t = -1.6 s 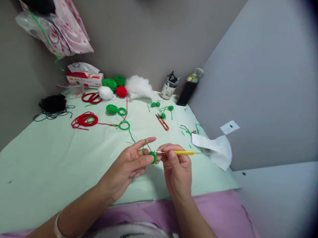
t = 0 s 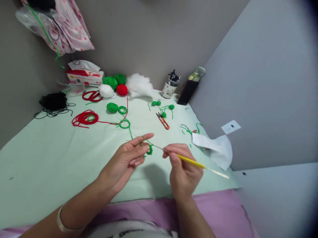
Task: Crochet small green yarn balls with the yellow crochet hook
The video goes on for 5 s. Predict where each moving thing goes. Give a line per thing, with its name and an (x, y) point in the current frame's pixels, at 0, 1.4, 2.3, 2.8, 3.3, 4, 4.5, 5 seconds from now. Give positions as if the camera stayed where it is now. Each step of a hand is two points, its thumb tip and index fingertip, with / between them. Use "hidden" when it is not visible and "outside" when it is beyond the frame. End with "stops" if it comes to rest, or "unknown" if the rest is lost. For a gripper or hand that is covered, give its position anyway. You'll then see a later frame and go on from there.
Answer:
yellow crochet hook: (190, 161) (184, 145) (144, 111) (125, 110) (134, 134) (143, 129) (173, 127) (154, 134)
orange thread snips: (163, 121) (163, 121) (164, 118) (159, 116) (143, 127) (156, 119) (151, 130) hidden
small green crocheted piece: (150, 150) (144, 150) (130, 122) (118, 119) (128, 130) (132, 130) (136, 141) (138, 139)
green working yarn: (146, 141) (139, 139) (137, 138) (133, 134) (140, 135) (140, 136) (126, 124) (124, 124)
left hand: (154, 147)/(156, 136) (150, 144)/(152, 135) (132, 117)/(127, 115) (117, 112)/(117, 110) (128, 125)/(127, 128) (134, 124)/(134, 127) (143, 135)/(141, 138) (140, 135)/(139, 138)
right hand: (167, 152)/(162, 150) (168, 140)/(162, 142) (161, 118)/(160, 114) (163, 116)/(158, 119) (142, 131)/(143, 127) (150, 124)/(153, 117) (168, 117)/(159, 111) (142, 130)/(143, 140)

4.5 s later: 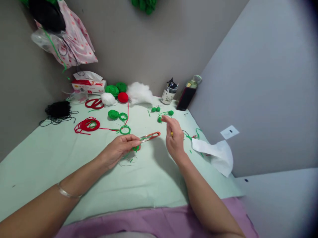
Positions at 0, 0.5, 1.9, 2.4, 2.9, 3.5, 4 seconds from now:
yellow crochet hook: (172, 134) (154, 141) (148, 157) stops
orange thread snips: (150, 137) hidden (144, 139) (142, 134) (137, 136) (137, 136) (142, 131)
small green crocheted piece: (136, 147) (139, 145) (130, 136) (130, 136) (131, 139) (133, 139) (135, 140)
green working yarn: (126, 132) (125, 131) (132, 144) (132, 140) (133, 140) (132, 141) (134, 143)
left hand: (143, 142)/(141, 145) (140, 142)/(139, 145) (130, 133)/(130, 133) (129, 132)/(127, 132) (132, 134)/(129, 135) (133, 135)/(131, 136) (134, 135)/(132, 135)
right hand: (166, 125)/(157, 118) (142, 137)/(143, 146) (150, 137)/(144, 134) (145, 136)/(142, 135) (139, 137)/(135, 140) (137, 139)/(135, 138) (142, 134)/(141, 133)

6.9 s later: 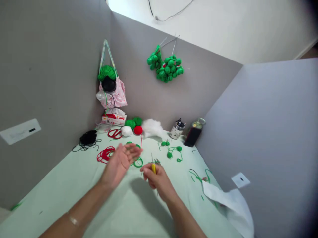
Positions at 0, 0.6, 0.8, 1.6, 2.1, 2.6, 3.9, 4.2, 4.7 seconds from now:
yellow crochet hook: (154, 169) (150, 161) (152, 160) (181, 182) (172, 185) (174, 187) (175, 188) (175, 190) (169, 196)
green working yarn: (138, 161) (138, 149) (137, 148) (153, 173) (160, 176) (162, 181) (160, 187) stops
left hand: (120, 142)/(131, 144) (144, 156)/(146, 154) (142, 155)/(146, 154) (159, 173)/(158, 178) (165, 182)/(165, 183) (161, 184)/(161, 186) (160, 184)/(158, 189) (162, 186)/(159, 190) (163, 189)/(156, 189)
right hand: (143, 165)/(140, 169) (142, 159)/(144, 167) (146, 158)/(147, 166) (167, 174)/(168, 185) (159, 188)/(160, 187) (162, 182)/(163, 184) (161, 184)/(162, 185) (161, 183)/(163, 185) (165, 188)/(160, 185)

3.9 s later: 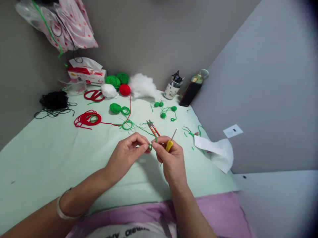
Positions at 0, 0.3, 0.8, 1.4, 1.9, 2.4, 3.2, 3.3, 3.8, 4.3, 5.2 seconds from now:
yellow crochet hook: (169, 146) (169, 148) (161, 155) (177, 149) (178, 163) (163, 183) (179, 158) (178, 160) (181, 154) (179, 147) (183, 147)
green working yarn: (151, 146) (152, 146) (151, 144) (148, 144) (147, 143) (147, 144) (148, 145) (148, 146) (151, 150) (153, 153) (164, 151)
left hand: (150, 144)/(148, 149) (152, 145)/(149, 150) (154, 148)/(145, 150) (150, 143)/(147, 139) (150, 142)/(146, 137) (148, 141)/(146, 135) (151, 146)/(151, 138) (151, 147)/(150, 139) (153, 149)/(153, 145) (154, 150)/(154, 146) (157, 156)/(153, 159)
right hand: (151, 143)/(153, 145) (152, 142)/(154, 144) (156, 147)/(150, 144) (180, 136)/(162, 143) (160, 152)/(156, 152) (151, 161)/(144, 155) (160, 153)/(156, 153) (160, 154)/(155, 155) (168, 152)/(159, 155) (172, 145)/(163, 151) (176, 142)/(170, 144)

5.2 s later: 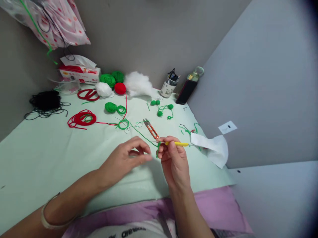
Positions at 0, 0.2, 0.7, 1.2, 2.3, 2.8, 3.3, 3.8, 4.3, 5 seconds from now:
yellow crochet hook: (177, 144) (181, 146) (194, 149) (191, 152) (187, 155) (190, 159) (196, 159) (186, 164) (190, 154) (188, 158)
green working yarn: (158, 149) (160, 150) (172, 152) (172, 158) (162, 154) (158, 148) (155, 146) (158, 148) stops
left hand: (152, 154)/(147, 157) (140, 130)/(147, 139) (143, 141)/(144, 138) (133, 104)/(156, 133) (171, 159)/(158, 127) (163, 151)/(158, 129) (160, 147)/(159, 131) (165, 148)/(163, 135) (163, 150)/(160, 134) (163, 152)/(160, 134)
right hand: (170, 139)/(164, 141) (173, 143)/(166, 145) (186, 146)/(179, 148) (186, 149)/(176, 154) (176, 151)/(169, 151) (174, 152)/(168, 151) (180, 151)/(173, 149) (166, 155)/(161, 149) (176, 150)/(169, 150) (172, 153)/(165, 151)

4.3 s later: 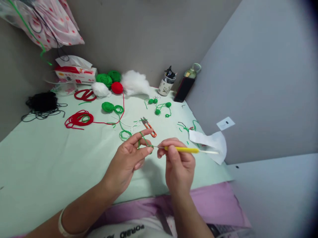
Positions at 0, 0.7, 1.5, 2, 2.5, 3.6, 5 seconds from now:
yellow crochet hook: (182, 149) (180, 153) (179, 158) (168, 169) (180, 150) (187, 156) (187, 146)
left hand: (156, 147)/(154, 131) (157, 149)/(154, 131) (157, 145)/(157, 134) (156, 145)/(153, 129) (157, 147)/(157, 134) (156, 147)/(156, 137) (153, 147)/(154, 135)
right hand: (169, 146)/(162, 146) (165, 149)/(158, 147) (160, 151)/(153, 147) (160, 150)/(153, 145) (162, 146)/(156, 144) (168, 149)/(161, 146) (177, 143)/(170, 145)

